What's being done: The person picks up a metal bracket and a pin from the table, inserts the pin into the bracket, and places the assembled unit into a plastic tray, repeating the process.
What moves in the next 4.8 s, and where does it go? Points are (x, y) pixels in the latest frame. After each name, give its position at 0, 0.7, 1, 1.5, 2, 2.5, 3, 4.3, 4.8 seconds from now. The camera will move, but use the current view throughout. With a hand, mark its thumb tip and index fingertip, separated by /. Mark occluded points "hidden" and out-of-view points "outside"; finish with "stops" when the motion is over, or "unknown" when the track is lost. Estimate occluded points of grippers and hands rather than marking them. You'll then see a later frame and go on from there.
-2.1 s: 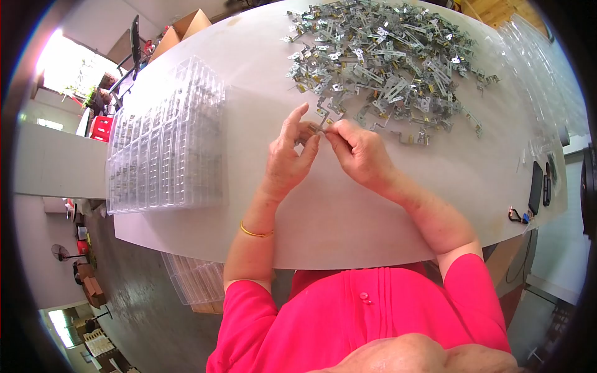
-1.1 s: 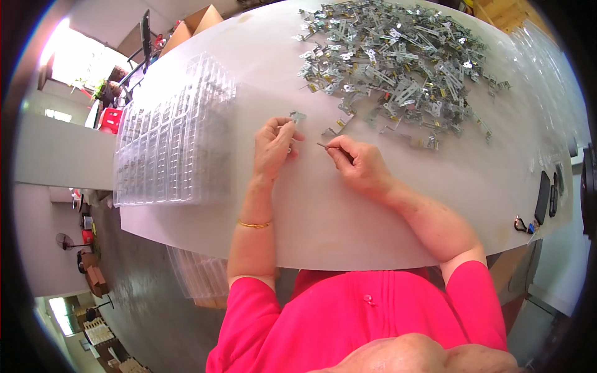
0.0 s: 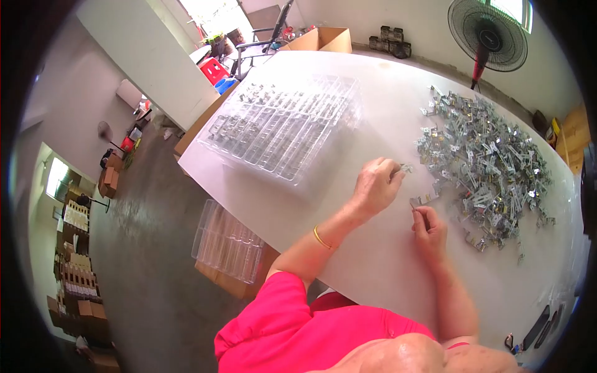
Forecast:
thin metal pin: (413, 207) (414, 207) (414, 207) (413, 208) (412, 209) (377, 247) (372, 264) (416, 232) (435, 206)
silver metal bracket: (401, 170) (265, 82) (271, 83) (279, 88) hidden hidden hidden hidden hidden
silver metal bracket: (425, 199) (425, 199) (425, 199) (425, 199) (425, 199) (425, 199) (436, 196) (419, 209) (417, 196)
left hand: (401, 175)/(396, 170) (266, 83)/(260, 86) (273, 81)/(266, 84) (280, 86)/(272, 88) (273, 70)/(271, 70) (414, 198)/(416, 188) (429, 202)/(430, 193) (417, 211)/(415, 205) (415, 193)/(415, 203)
right hand: (415, 214)/(415, 214) (416, 213)/(416, 212) (416, 214)/(416, 213) (416, 215)/(415, 213) (415, 215)/(415, 214) (387, 252)/(385, 247) (380, 269)/(380, 266) (415, 238)/(413, 237) (437, 213)/(435, 215)

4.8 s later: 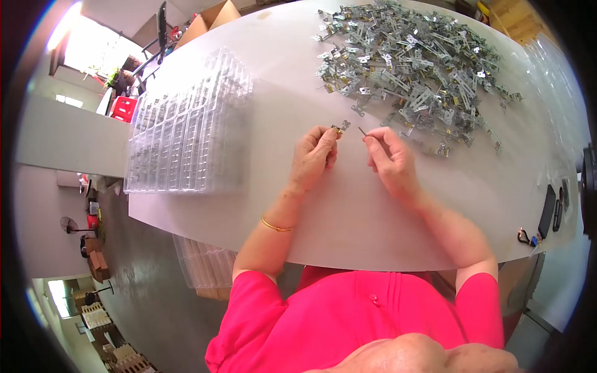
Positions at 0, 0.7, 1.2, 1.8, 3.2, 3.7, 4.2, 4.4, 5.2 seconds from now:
thin metal pin: (363, 132) (349, 133) (352, 136) (351, 134) (352, 143) (373, 118) (344, 141) (339, 148) (339, 150)
silver metal bracket: (338, 131) (338, 136) (344, 145) (337, 132) (344, 146) (340, 131) (326, 144) (328, 142) (336, 150)
left hand: (332, 129)/(340, 138) (335, 136)/(334, 142) (346, 149)/(338, 149) (327, 131)/(334, 141) (337, 140)/(342, 155) (323, 131)/(339, 119) (329, 135)/(339, 140) (330, 141)/(338, 141) (332, 146)/(334, 138)
right hand: (369, 139)/(367, 142) (356, 141)/(356, 140) (354, 142)/(355, 137) (356, 140)/(355, 139) (354, 149)/(355, 148) (377, 124)/(370, 124) (350, 148)/(348, 146) (345, 155)/(343, 152) (345, 160)/(345, 147)

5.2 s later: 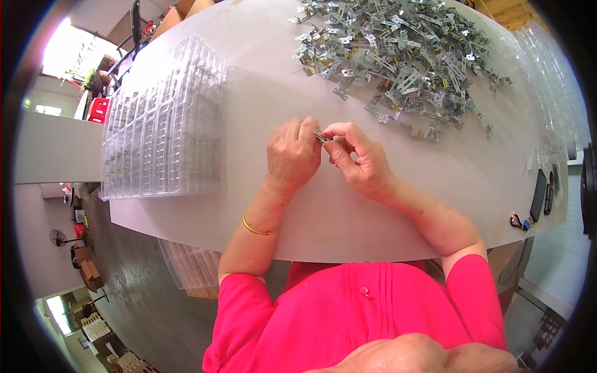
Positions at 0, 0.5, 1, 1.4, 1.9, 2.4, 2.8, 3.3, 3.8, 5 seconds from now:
thin metal pin: (322, 138) (340, 116) (326, 128) (325, 126) (331, 129) (327, 132) (329, 130) (343, 113) (330, 122) (329, 125)
silver metal bracket: (318, 137) (315, 132) (310, 129) (324, 137) (333, 147) (327, 139) (328, 137) (328, 126) (319, 115) (309, 120)
left hand: (314, 133)/(315, 125) (319, 130)/(323, 128) (313, 125)/(319, 127) (315, 133)/(319, 128) (324, 143)/(329, 136) (319, 137)/(321, 125) (321, 135)/(322, 121) (316, 134)/(320, 122) (317, 129)/(318, 118) (300, 130)/(302, 125)
right hand: (329, 148)/(328, 134) (344, 128)/(345, 126) (334, 135)/(334, 134) (337, 130)/(332, 129) (335, 136)/(335, 135) (332, 136)/(333, 138) (333, 138)/(336, 136) (346, 118)/(346, 121) (340, 129)/(343, 126) (337, 132)/(334, 135)

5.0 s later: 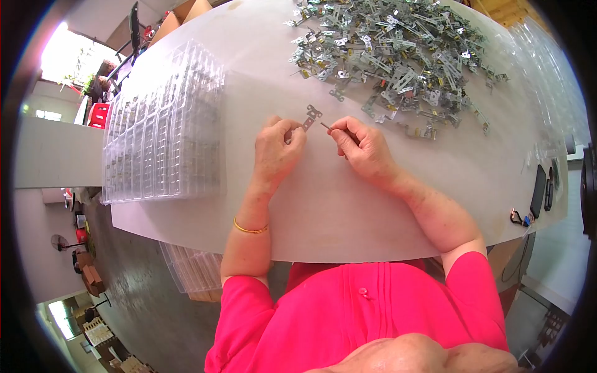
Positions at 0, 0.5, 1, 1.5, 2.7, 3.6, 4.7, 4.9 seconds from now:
thin metal pin: (326, 126) (327, 126) (334, 119) (333, 121) (333, 120) (346, 104) (324, 217) (324, 217)
silver metal bracket: (306, 122) (295, 117) (287, 114) (117, 165) hidden hidden hidden hidden
left hand: (298, 131)/(300, 127) (296, 124)/(290, 116) (285, 123)/(280, 114) (118, 164)/(114, 160) (128, 160)/(127, 159) (256, 219)/(250, 221) (306, 97)/(301, 82) (324, 78)/(319, 50)
right hand: (333, 133)/(331, 136) (334, 133)/(332, 135) (339, 126)/(337, 129) (339, 125)/(337, 129) (339, 128)/(337, 131) (349, 107)/(347, 107) (338, 217)/(337, 214) (338, 217)/(337, 214)

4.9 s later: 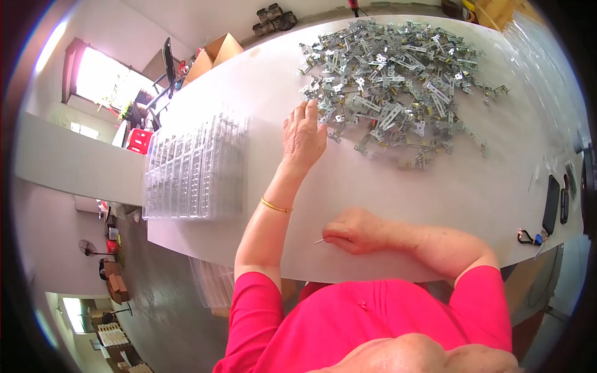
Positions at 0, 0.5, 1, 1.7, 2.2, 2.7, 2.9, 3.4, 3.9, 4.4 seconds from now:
thin metal pin: (319, 241) (319, 240) (319, 239) (319, 239) (319, 238) (338, 179) (343, 172) (334, 188) stops
silver metal bracket: hidden (312, 92) (305, 113) (310, 170) (315, 165) (307, 160) (306, 161) (305, 162) (305, 164) (303, 166)
metal bracket with brass fittings: hidden hidden hidden (336, 173) (336, 178) (326, 164) (325, 168) (319, 172) (319, 174) (319, 177)
left hand: (322, 124)/(314, 101) (318, 112)/(320, 96) (313, 134)/(310, 125) (313, 162)/(313, 156) (317, 167)/(314, 159) (303, 166)/(302, 156) (303, 166)/(299, 156) (304, 171)/(296, 157) (303, 172)/(295, 160) (300, 174)/(288, 161)
right hand: (331, 241)/(331, 238) (332, 241)/(331, 237) (330, 241)/(331, 237) (331, 240)/(331, 237) (332, 240)/(331, 236) (345, 186)/(343, 181) (346, 181)/(346, 175) (341, 190)/(337, 187) stops

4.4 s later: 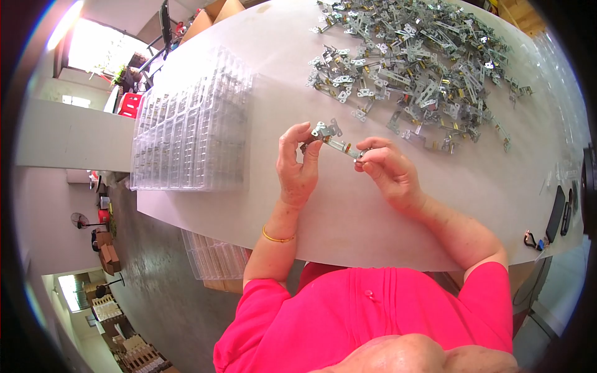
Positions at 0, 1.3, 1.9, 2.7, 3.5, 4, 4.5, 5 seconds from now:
thin metal pin: (358, 163) (374, 141) (368, 144) (373, 138) (376, 136) (375, 137) (375, 133) (369, 140)
silver metal bracket: (322, 133) (331, 137) (334, 139) (342, 143) (345, 145) (346, 146) (324, 136) (329, 144)
metal bracket with brass fittings: (340, 147) (351, 149) (351, 153) (357, 153) (360, 155) (361, 157) (360, 148) (364, 150)
left hand: (316, 142)/(304, 125) (330, 146)/(325, 133) (329, 149)/(326, 139) (332, 152)/(329, 145) (336, 154)/(332, 148) (341, 156)/(336, 149) (317, 147)/(318, 142) (320, 142)/(333, 143)
right hand: (364, 168)/(362, 163) (380, 146)/(374, 148) (375, 149)/(370, 148) (377, 146)/(374, 147) (379, 145)/(380, 147) (379, 147)/(381, 148) (381, 143)/(383, 143) (376, 148)/(379, 144)

